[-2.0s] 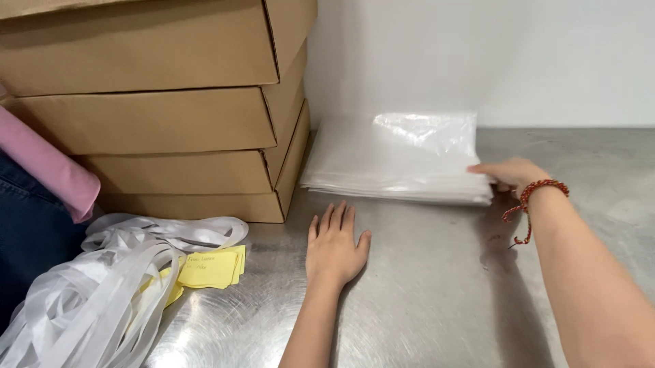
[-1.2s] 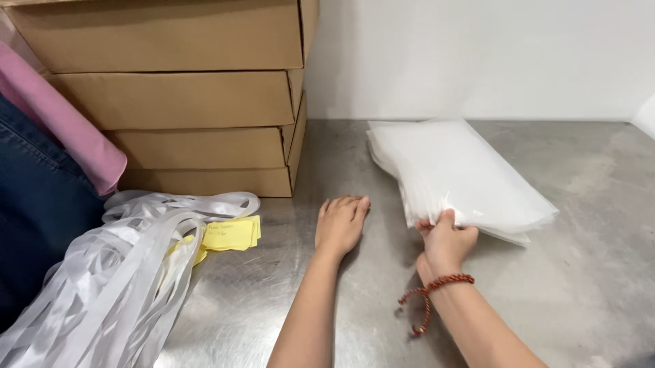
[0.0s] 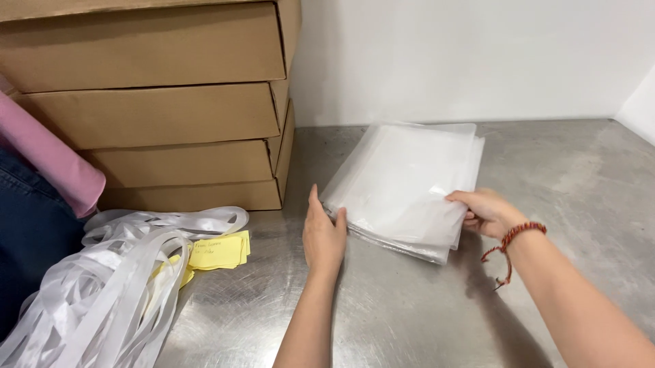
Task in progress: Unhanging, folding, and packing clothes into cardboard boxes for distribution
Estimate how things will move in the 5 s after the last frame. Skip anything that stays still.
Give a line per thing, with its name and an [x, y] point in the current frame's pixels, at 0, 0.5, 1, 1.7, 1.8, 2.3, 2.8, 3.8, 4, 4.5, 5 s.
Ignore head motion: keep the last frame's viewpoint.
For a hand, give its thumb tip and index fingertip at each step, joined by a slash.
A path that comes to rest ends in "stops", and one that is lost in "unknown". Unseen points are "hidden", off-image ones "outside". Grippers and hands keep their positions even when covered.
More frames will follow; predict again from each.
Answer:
stack of clear plastic bags: [407, 187] [394, 145] [385, 149] [385, 149] [385, 149] [385, 149] hidden hidden hidden hidden hidden
left hand: [343, 213]/[316, 190] [353, 212]/[338, 194] [353, 212]/[344, 202] [343, 211]/[342, 207] [338, 210]/[338, 206] [317, 235]/[307, 221] outside/[221, 367] unknown
right hand: [445, 196]/[453, 205] [382, 164]/[391, 173] [390, 169]/[388, 180] [373, 158]/[376, 147] [370, 174]/[377, 151] [308, 212]/[301, 206] [236, 243]/[234, 242] unknown

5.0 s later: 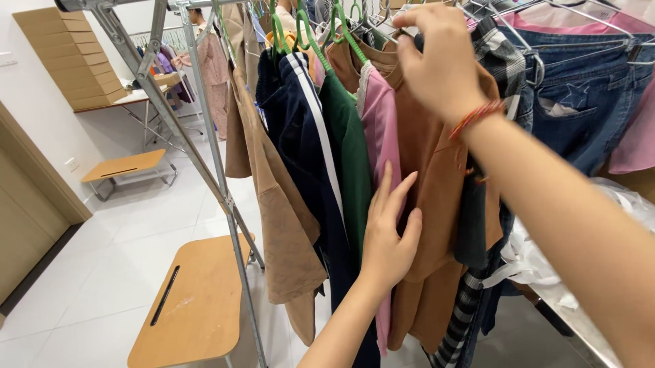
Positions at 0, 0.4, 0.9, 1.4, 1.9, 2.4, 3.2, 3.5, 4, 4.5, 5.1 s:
brown T-shirt: [430, 199] [423, 177] [416, 185] [414, 201] [403, 217] [401, 240] [560, 325] [603, 367] [526, 335] [391, 296] [409, 293]
left hand: [415, 212]/[414, 176] [428, 210]/[441, 184] [413, 139]/[396, 111] [427, 107]/[420, 89] [416, 128]/[423, 79] [439, 119]/[420, 75] [490, 309]/[493, 296] [445, 275]/[437, 288] [361, 186]/[362, 183] [400, 172]/[406, 166] [365, 163]/[365, 157]
right hand: [402, 36]/[395, 24] [398, 84]/[393, 37] [394, 94]/[403, 80] [413, 125]/[408, 98] [424, 130]/[422, 124] [410, 145]/[411, 153] [626, 174]/[603, 156] outside outside [474, 313]/[461, 286] [470, 323]/[465, 327]

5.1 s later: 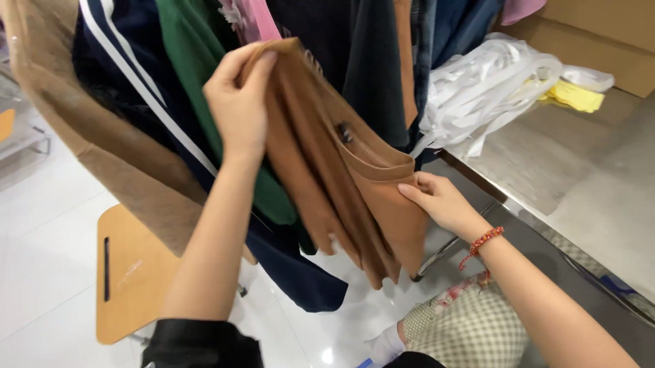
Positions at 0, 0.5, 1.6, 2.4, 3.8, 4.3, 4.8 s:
brown T-shirt: [348, 179] [358, 218] [378, 192] [462, 207] [434, 170] outside outside
left hand: [271, 54]/[269, 47] [275, 111]/[275, 129] [372, 130]/[381, 113] [366, 197]/[387, 192] [273, 158]/[275, 168] outside/[374, 37] outside/[654, 7]
right hand: [401, 186]/[397, 191] [408, 159]/[404, 175] [382, 124]/[399, 71] [448, 114]/[484, 86] unknown

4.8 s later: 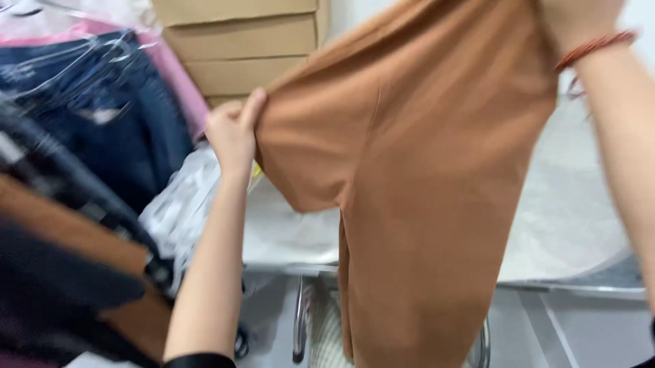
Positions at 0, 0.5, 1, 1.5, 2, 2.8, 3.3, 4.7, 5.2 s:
brown T-shirt: [430, 174] [425, 199] [431, 198] [430, 199] [434, 196] [439, 213] [440, 224] [440, 206] [438, 200]
left hand: [261, 92]/[235, 129] [325, 163]/[321, 169] [324, 162]/[321, 162] [336, 163]/[329, 156] [339, 175]/[324, 149] [387, 167]/[381, 113] [377, 201]/[366, 167] [395, 142]/[389, 146] [395, 148]/[389, 136]
right hand: [467, 23]/[492, 16] [436, 120]/[450, 120] [434, 133]/[450, 124] [388, 155]/[393, 150] [373, 158]/[380, 147] [391, 144]/[387, 157] [429, 160]/[438, 144] [472, 142]/[481, 149] [470, 144]/[474, 138]

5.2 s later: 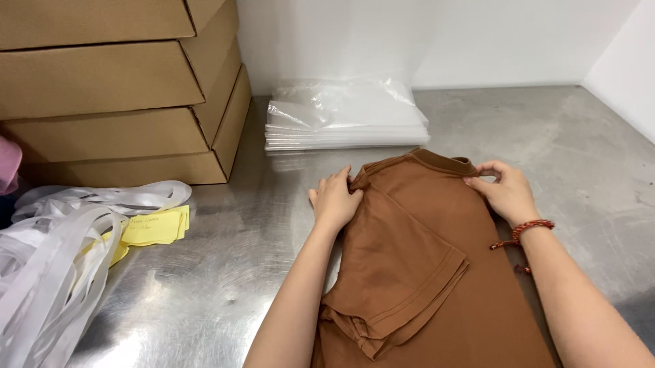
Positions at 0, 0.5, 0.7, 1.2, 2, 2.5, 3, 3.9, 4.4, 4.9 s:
brown T-shirt: [425, 276] [421, 276] [423, 284] [425, 295] [433, 339] [437, 350] [432, 327] [441, 351] [452, 336] [461, 359]
left hand: [358, 193]/[348, 169] [348, 191]/[355, 187] [348, 188]/[357, 192] [365, 203]/[356, 181] [354, 215]/[360, 213] [357, 253]/[355, 222] [357, 242]/[364, 219] [363, 255]/[356, 220] [363, 244]/[370, 223] [367, 253]/[355, 264]
right hand: [468, 184]/[473, 174] [489, 178]/[483, 170] [487, 185]/[488, 188] [463, 192]/[459, 177] [488, 244]/[488, 229] [494, 256]/[495, 248] [490, 251]/[500, 239] [507, 280]/[501, 235] [497, 247]/[502, 235] [534, 250]/[515, 249]

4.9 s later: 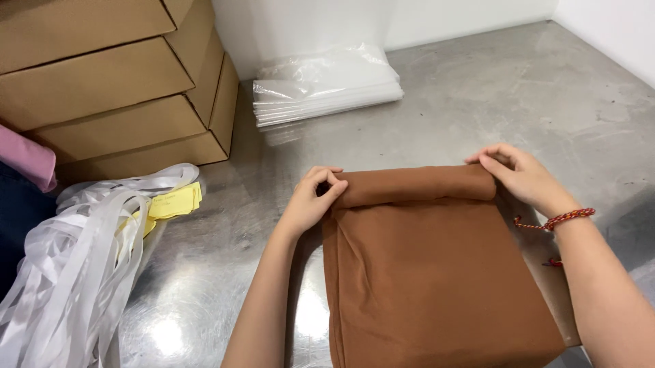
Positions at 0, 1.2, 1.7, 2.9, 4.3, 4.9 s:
brown T-shirt: [430, 256] [421, 265] [426, 267] [412, 221] [412, 219] [429, 245]
left hand: [343, 183]/[336, 194] [330, 193]/[325, 200] [333, 217]/[328, 188] [337, 214]/[335, 176] [355, 227]/[341, 187] [352, 250]/[364, 219]
right hand: [485, 160]/[473, 164] [474, 202]/[469, 187] [466, 198]/[461, 179] [455, 190]/[452, 168] [471, 215]/[458, 178] [466, 279]/[445, 223]

